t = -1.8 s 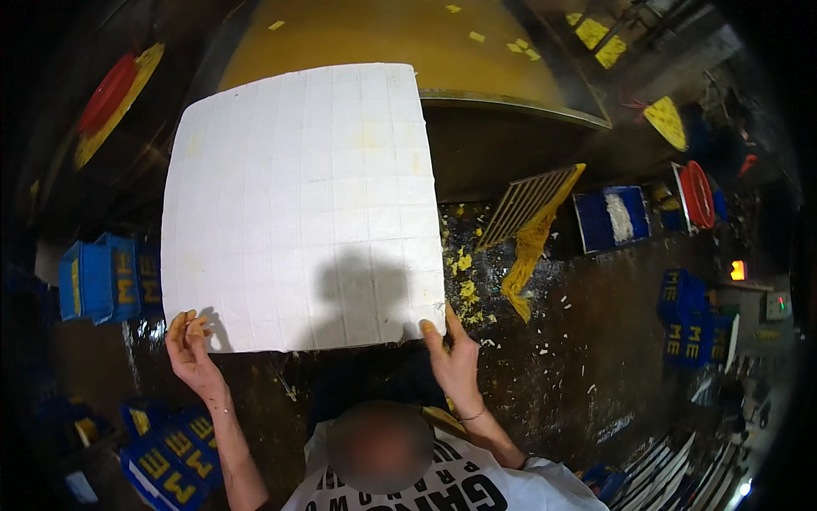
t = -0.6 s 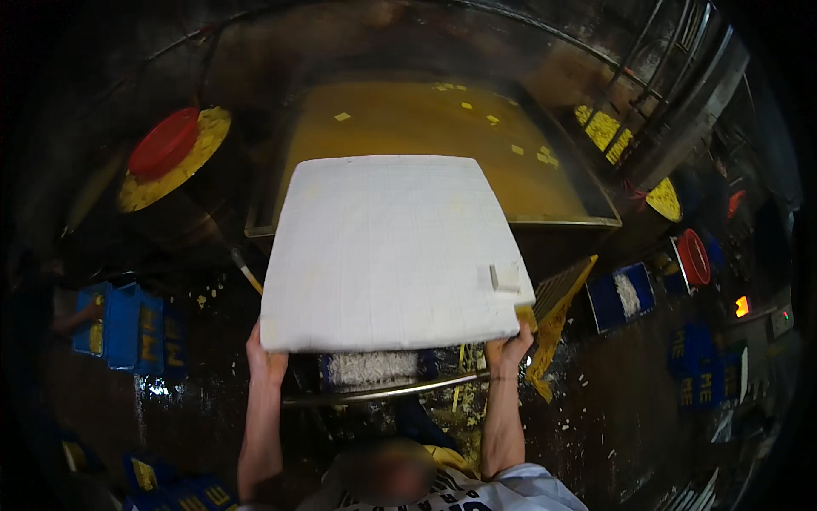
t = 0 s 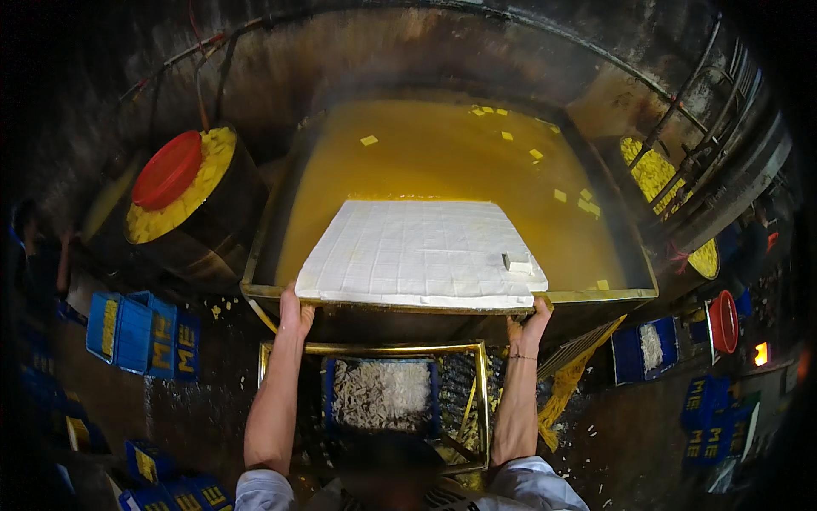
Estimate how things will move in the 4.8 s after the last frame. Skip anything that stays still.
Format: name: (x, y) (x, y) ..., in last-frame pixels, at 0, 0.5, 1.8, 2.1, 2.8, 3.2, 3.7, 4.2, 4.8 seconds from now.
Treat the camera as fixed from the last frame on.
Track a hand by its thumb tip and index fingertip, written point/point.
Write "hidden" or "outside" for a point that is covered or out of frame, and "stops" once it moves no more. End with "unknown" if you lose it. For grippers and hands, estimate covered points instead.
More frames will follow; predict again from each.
white tofu slab: (421, 252) (450, 230) hidden hidden hidden hidden hidden hidden hidden
yellow-stained wooden board: (419, 305) (449, 253) (372, 185) (414, 187) outside outside outside hidden hidden
left hand: (297, 274)/(311, 271) (302, 362)/(265, 337) (282, 369)/(269, 366) (348, 292)/(330, 268) (318, 487)/(342, 480) (312, 509)/(312, 498) outside outside unknown
right hand: (538, 298)/(536, 288) (544, 217)/(544, 216) (370, 184)/(360, 158) (431, 162)/(409, 123) outside (536, 496)/(533, 494) outside outside outside

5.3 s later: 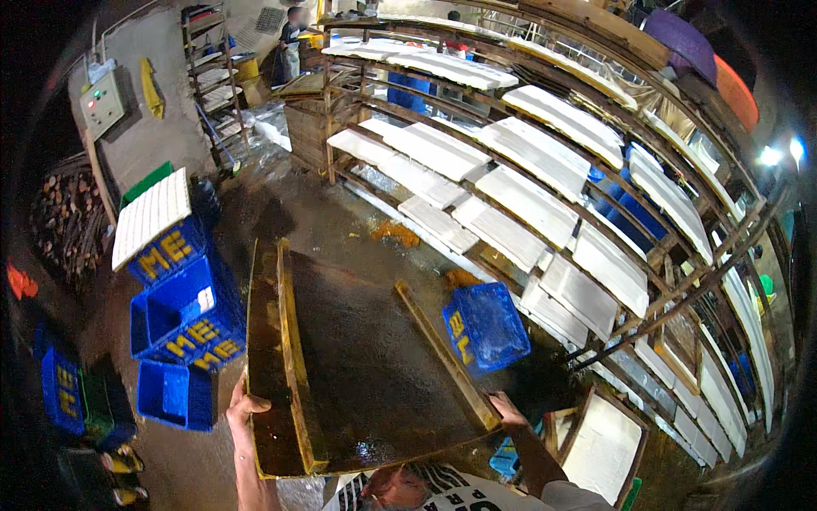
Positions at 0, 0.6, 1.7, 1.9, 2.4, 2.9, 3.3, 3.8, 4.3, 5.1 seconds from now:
yellow-stained wooden board: (364, 364) (385, 130) (431, 133) (445, 82) (445, 82) (445, 82) (445, 82) hidden hidden hidden
white tofu slab on a board: (526, 202) (526, 202) (526, 202) (526, 202) (526, 202) (515, 210) (506, 235) (496, 222) (500, 240) (519, 389)
left hand: (257, 401)/(253, 360) (289, 163)/(293, 166) (385, 122)/(379, 120) (454, 132)/(457, 129) (494, 138)/(490, 138) (503, 152)/(499, 151) (500, 154)/(501, 158) (526, 150)/(528, 160) (556, 183)/(552, 197) (575, 345)/(574, 357)
right hand: (487, 418)/(482, 396) (453, 225)/(452, 223) (474, 151)/(484, 153) (498, 149)/(511, 150) (546, 143)/(553, 142) (567, 162)/(575, 166) (579, 254)/(581, 259) (497, 243)/(505, 253) (475, 253)/(476, 264) (461, 415)/(462, 421)

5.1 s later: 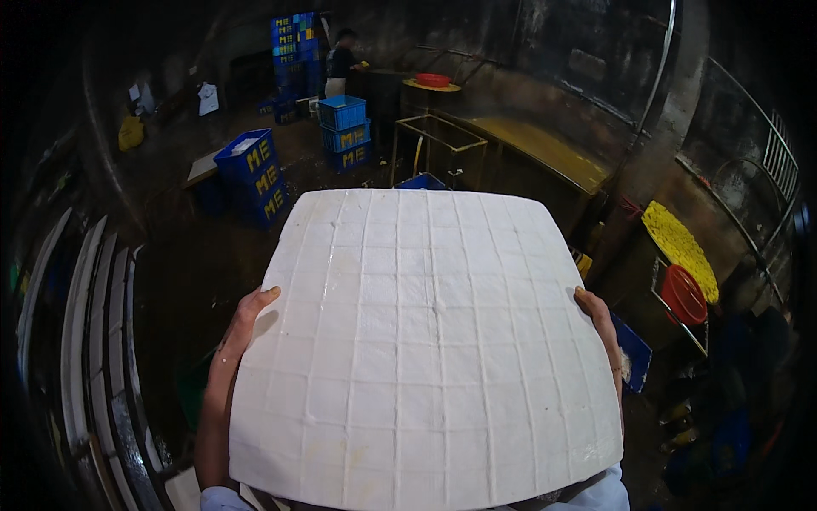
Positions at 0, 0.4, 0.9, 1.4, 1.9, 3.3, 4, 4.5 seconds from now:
white tofu slab on a board: (431, 335) (420, 185) (436, 152) (453, 148) (454, 151) stops
black-handled knife: hidden hidden hidden hidden hidden (401, 128) (432, 138) (462, 154)
strip of tofu trimmings: hidden hidden hidden hidden hidden hidden (420, 139) (447, 155)
left hand: (281, 279)/(291, 283) (328, 137)/(331, 150) (389, 119)/(392, 127) (422, 129)/(423, 136) (427, 137)/(426, 142) (403, 138)/(399, 137) (423, 136)/(422, 138) (447, 151)/(449, 155)
right hand: (595, 280)/(580, 287) (525, 167)/(516, 176) (509, 147)/(501, 153) (499, 151)/(496, 158) (491, 152)/(491, 159) (403, 130)/(406, 130) (433, 139)/(435, 138) (463, 155)/(464, 154)

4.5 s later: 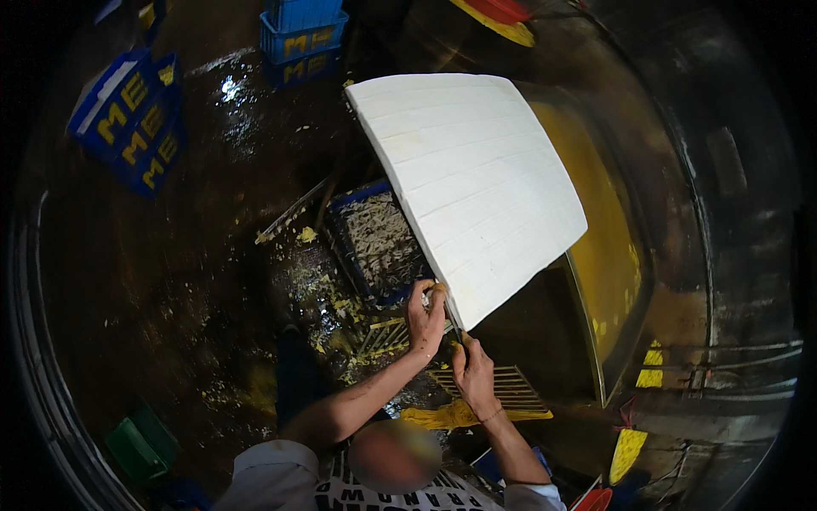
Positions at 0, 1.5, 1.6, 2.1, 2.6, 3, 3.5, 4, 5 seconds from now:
black-handled knife: (460, 335) (570, 241) (574, 240) (559, 249) (498, 299) (469, 319) (420, 307) (371, 188) (492, 88)
strip of tofu trimmings: hidden hidden hidden hidden (517, 280) (484, 324) (403, 146) hidden hidden
left hand: (436, 286)/(435, 286) (551, 236)/(561, 227) (562, 229)/(570, 222) (565, 241)/(563, 234) (519, 278)/(516, 270) (481, 318)/(481, 299) (413, 145)/(417, 167) (342, 175)/(337, 182) (489, 110)/(499, 113)
right hand: (458, 349)/(462, 340) (564, 244)/(564, 248) (566, 241)/(567, 246) (550, 251)/(554, 254) (484, 304)/(499, 307) (449, 333)/(471, 332) (393, 318)/(410, 313) (337, 186)/(363, 195) (484, 87)/(487, 92)

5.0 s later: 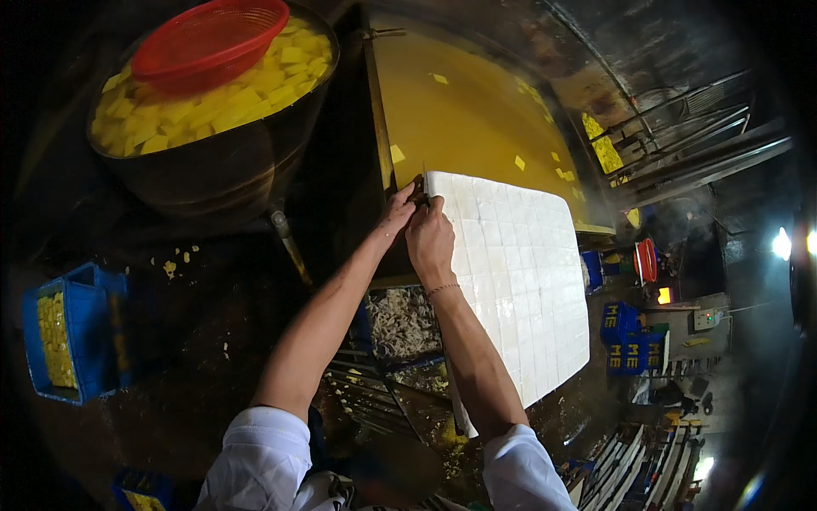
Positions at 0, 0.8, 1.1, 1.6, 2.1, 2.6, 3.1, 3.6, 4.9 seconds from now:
black-handled knife: (425, 194) (454, 407) (450, 426) (509, 489) (524, 458) (535, 431) (635, 360) (595, 346) (579, 325)
slatted metal cutting guide: (364, 399) (364, 399) (364, 399) (364, 399) (369, 402) (493, 435) (542, 345) (517, 314) (499, 287)
strip of tofu trimmings: hidden (434, 357) (428, 395) (448, 379) hidden hidden hidden hidden hidden
left hand: (415, 196)/(413, 176) (454, 353)/(447, 347) (438, 383)/(438, 385) (448, 377)/(430, 379) (395, 422)/(395, 415) (523, 456)/(522, 449) (479, 473)/(467, 462) (490, 387)/(481, 386) (469, 381)/(454, 373)
right hand: (418, 206)/(426, 205) (451, 422)/(459, 407) (447, 443)/(451, 432) (509, 501)/(506, 493) (522, 465)/(519, 463) (535, 437)/(534, 426) (629, 368)/(618, 372) (585, 365)/(582, 355) (573, 342)/(570, 334)

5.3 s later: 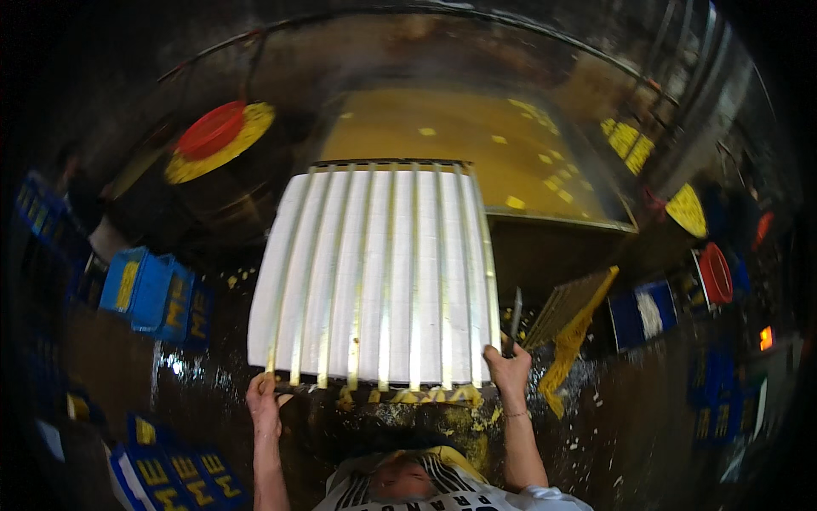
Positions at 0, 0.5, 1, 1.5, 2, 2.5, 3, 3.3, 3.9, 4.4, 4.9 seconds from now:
black-handled knife: (513, 330) (521, 330) (418, 434) (496, 214) (473, 194) (492, 284) (449, 196) (457, 316) (428, 349) (411, 166) (375, 192)
slatted metal cutting guide: (380, 275) (381, 275) (396, 280) stops
left hand: (270, 376)/(271, 373) (277, 374)/(279, 368) (378, 422)/(380, 406) (395, 299)/(382, 263) (388, 312)/(368, 265) (392, 309)/(372, 262) (391, 309)/(370, 270) (396, 305)/(375, 264) (400, 304)/(378, 265) (402, 306)/(383, 266) (316, 256)/(309, 236)
right hand: (489, 347)/(494, 342) (497, 346)/(502, 338) (439, 454)/(427, 431) (491, 213)/(492, 217) (463, 197)/(471, 195) (484, 277)/(488, 276) (441, 202)/(448, 198) (440, 326)/(447, 325) (414, 358)/(423, 359) (403, 170)/(407, 163) (365, 197)/(372, 196)

